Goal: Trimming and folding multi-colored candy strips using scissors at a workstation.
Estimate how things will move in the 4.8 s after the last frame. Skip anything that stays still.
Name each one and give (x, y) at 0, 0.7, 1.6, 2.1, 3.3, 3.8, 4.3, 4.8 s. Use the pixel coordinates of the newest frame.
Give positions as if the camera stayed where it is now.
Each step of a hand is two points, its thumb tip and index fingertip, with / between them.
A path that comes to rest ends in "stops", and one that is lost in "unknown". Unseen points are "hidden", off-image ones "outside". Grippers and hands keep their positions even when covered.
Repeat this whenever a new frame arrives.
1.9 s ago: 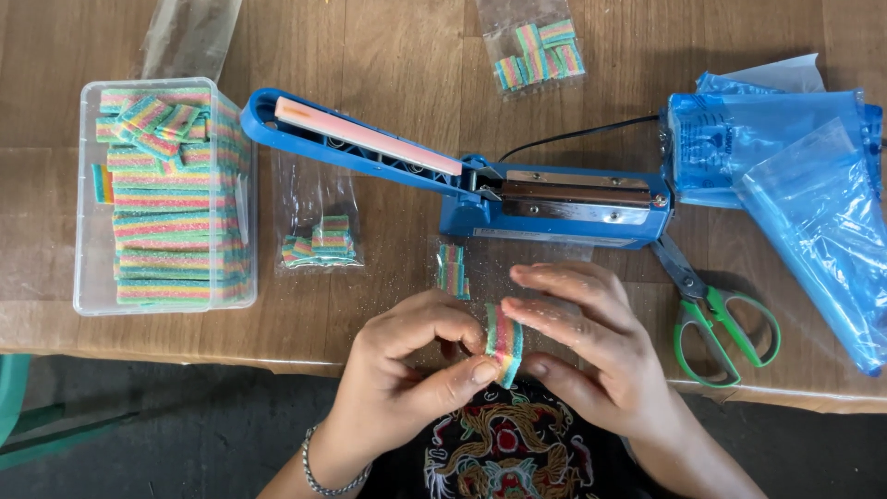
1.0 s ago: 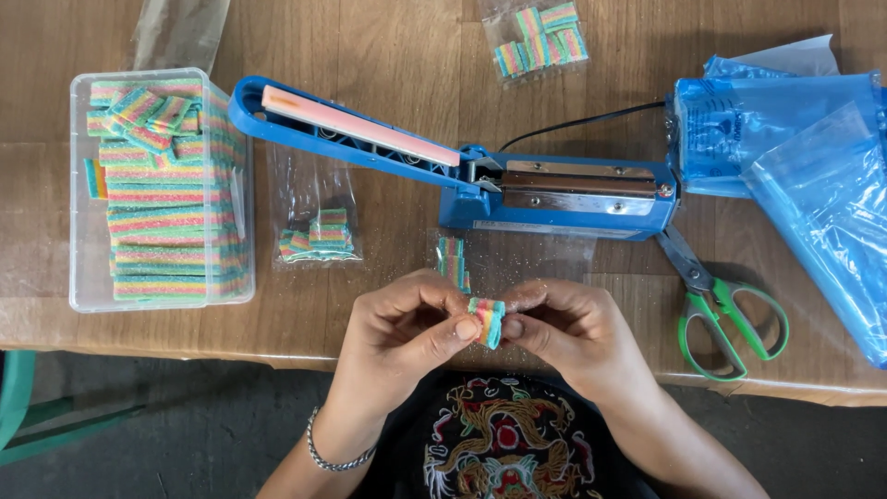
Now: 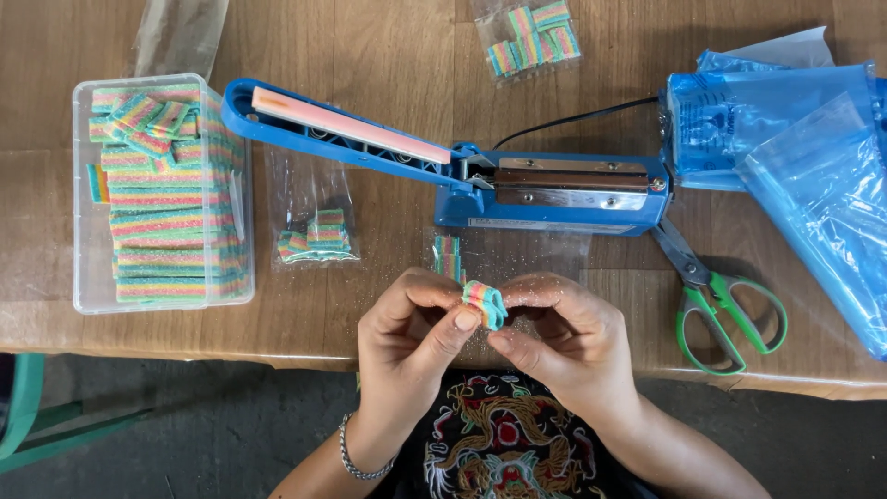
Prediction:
rainbow candy strip: (484, 305) (495, 319) (505, 318) (513, 330) (515, 325) (514, 327) (514, 325) (516, 317)
left hand: (471, 318)/(461, 310) (478, 333)/(479, 290) (492, 334)/(479, 321) (499, 346)/(492, 333) (506, 340)/(495, 332) (501, 341)/(489, 336) (506, 337)/(498, 304) (507, 340)/(493, 297)
right hand: (496, 341)/(500, 303) (505, 339)/(500, 306) (514, 344)/(510, 308) (537, 331)/(508, 314) (522, 348)/(503, 301) (518, 345)/(501, 308) (520, 336)/(503, 305) (522, 328)/(510, 306)

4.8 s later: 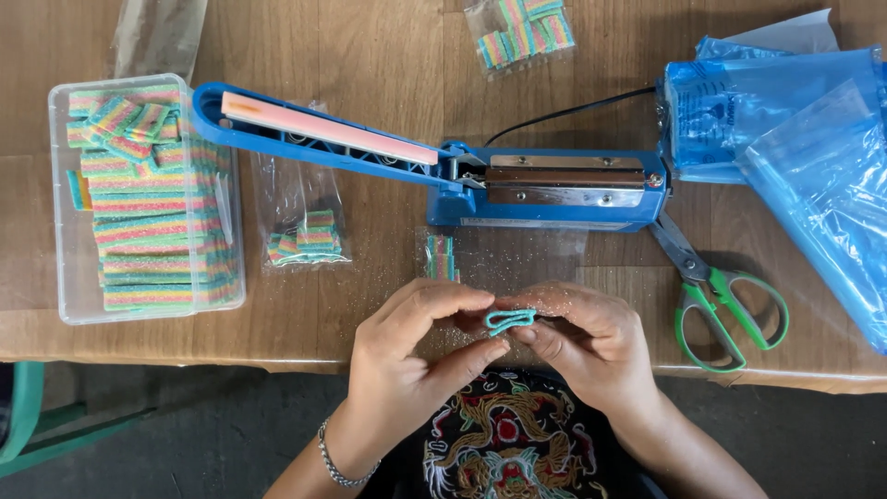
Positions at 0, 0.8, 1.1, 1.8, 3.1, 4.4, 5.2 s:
rainbow candy strip: (510, 320) (507, 320) (509, 322) (509, 327) (501, 318) (444, 281) (422, 264)
left hand: (501, 345)/(485, 302) (482, 326)/(479, 311) (485, 326)/(480, 312) (495, 337)/(485, 313) (496, 331)/(490, 309) (440, 291)/(445, 281) (412, 279)/(420, 268)
right hand: (517, 331)/(504, 307) (514, 334)/(501, 298) (512, 338)/(500, 305) (507, 352)/(502, 312) (514, 334)/(503, 309) (595, 454)/(602, 381) (678, 361)/(680, 305)

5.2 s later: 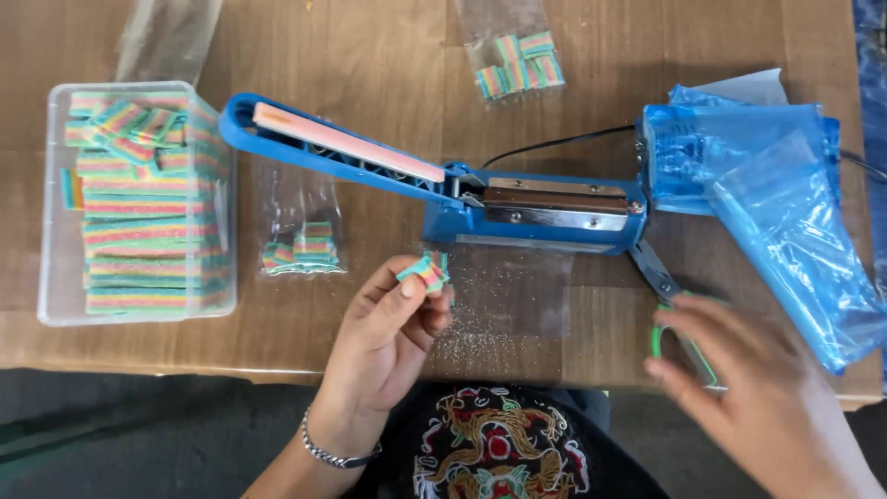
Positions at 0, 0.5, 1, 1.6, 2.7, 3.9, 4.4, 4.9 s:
rainbow candy strip: (424, 273) (431, 275) (422, 288) (443, 360) (482, 405) (494, 425) (492, 414) (524, 404)
green-handled scissors: (674, 301) (675, 300) (789, 361) (572, 498) outside outside outside (611, 370)
left hand: (415, 286)/(421, 277) (418, 290)/(430, 275) (410, 300)/(423, 285) (433, 380)/(444, 356) (473, 421)/(483, 396) (499, 443)/(496, 417) (497, 430)/(494, 413) (505, 410)/(521, 418)
right hand: (657, 373)/(658, 320) (683, 345)/(713, 312) (759, 408)/(738, 361) outside outside outside outside (542, 402)/(545, 368)

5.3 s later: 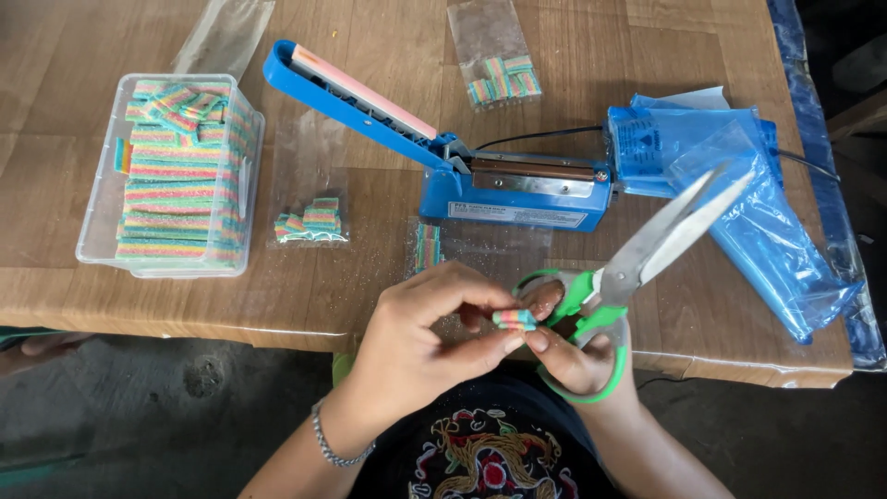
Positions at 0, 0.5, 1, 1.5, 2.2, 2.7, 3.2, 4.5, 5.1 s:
rainbow candy strip: (514, 320) (509, 320) (510, 346) (497, 357) (494, 362) (494, 364) (379, 252) (152, 119) (145, 122)
green-handled scissors: (607, 291) (588, 314) (614, 418) (613, 419) (597, 407) (584, 404) (664, 336) (648, 277) (669, 290)
left hand: (518, 336)/(512, 312) (507, 334)/(515, 315) (501, 353)/(517, 340) (490, 365)/(502, 358) (490, 368)/(498, 363) (487, 373)/(491, 363) (374, 263)/(378, 255) (136, 101)/(120, 114) (148, 225)/(144, 201)
right hand: (531, 331)/(535, 309) (561, 364)/(540, 347) (633, 451)/(619, 457) (632, 464)/(629, 459) (597, 448)/(618, 444) (601, 443)/(615, 446) (666, 374)/(647, 352) (638, 299)/(630, 310) (666, 325)/(694, 319)

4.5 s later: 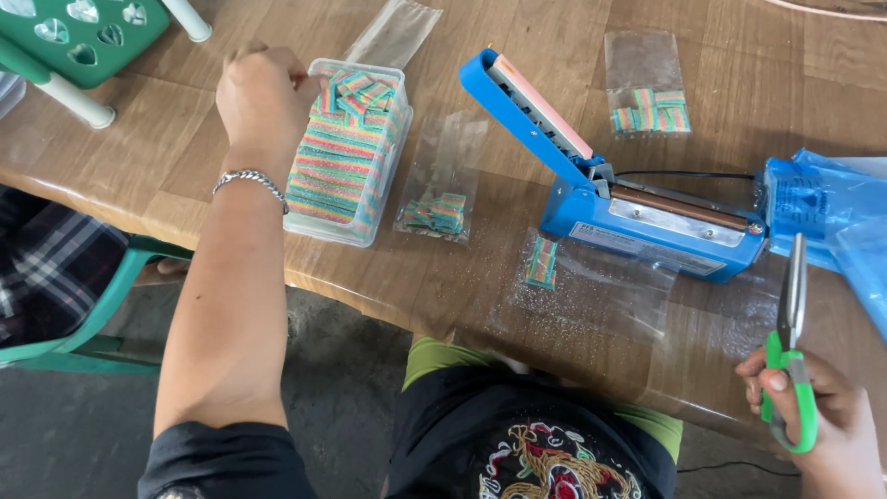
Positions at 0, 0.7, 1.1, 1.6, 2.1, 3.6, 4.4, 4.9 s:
green-handled scissors: (787, 347) (792, 368) (778, 364) stops
rainbow candy strip: hidden hidden hidden (333, 172) (604, 319) (629, 320) (613, 339) (619, 345)
left hand: (314, 80)/(301, 89) (300, 186)/(301, 165) (318, 196)/(278, 191) (307, 155)/(299, 152) (602, 343)/(598, 343) (625, 348)/(642, 327) (600, 348)/(607, 328) (617, 363)/(610, 339)
right hand: (760, 367)/(744, 376) (774, 404)/(810, 407) (773, 402)/(810, 383) (792, 401)/(821, 381) (628, 341)/(592, 314) (622, 362)/(609, 340) (621, 371)/(639, 318) (629, 364)/(628, 325)

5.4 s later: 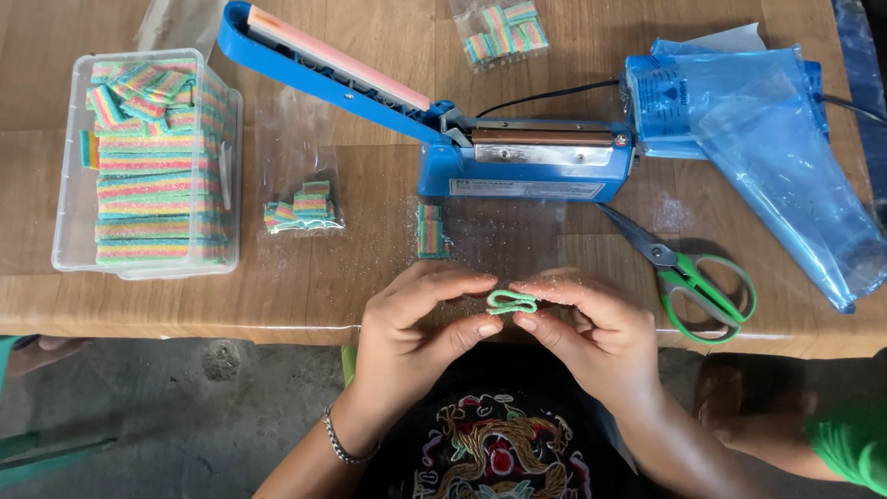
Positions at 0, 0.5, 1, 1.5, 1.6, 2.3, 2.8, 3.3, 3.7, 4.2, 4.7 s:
green-handled scissors: (672, 266) (672, 266) (672, 266) (672, 266) (672, 266) (672, 266) (674, 271) (732, 321) (578, 305) (526, 307) (523, 339)
rainbow candy strip: (511, 302) (511, 306) (508, 308) (511, 317) (510, 317) (435, 266) (436, 265) (448, 321) (413, 259) (399, 220) (412, 222)
left hand: (497, 326)/(491, 283) (500, 318)/(492, 297) (494, 317)/(492, 296) (510, 340)/(503, 290) (511, 338)/(504, 296) (421, 273)/(442, 284) (422, 275)/(436, 270) (451, 329)/(443, 311) (406, 272)/(412, 258) (386, 229)/(411, 231) (402, 231)/(417, 233)
right hand: (521, 321)/(522, 290) (520, 327)/(521, 293) (518, 328)/(522, 301) (522, 331)/(527, 305) (521, 331)/(525, 306) (649, 291)/(660, 257) (689, 307)/(707, 271) (721, 364)/(690, 332) (598, 348)/(560, 327) (529, 357)/(515, 355) (566, 366)/(529, 394)

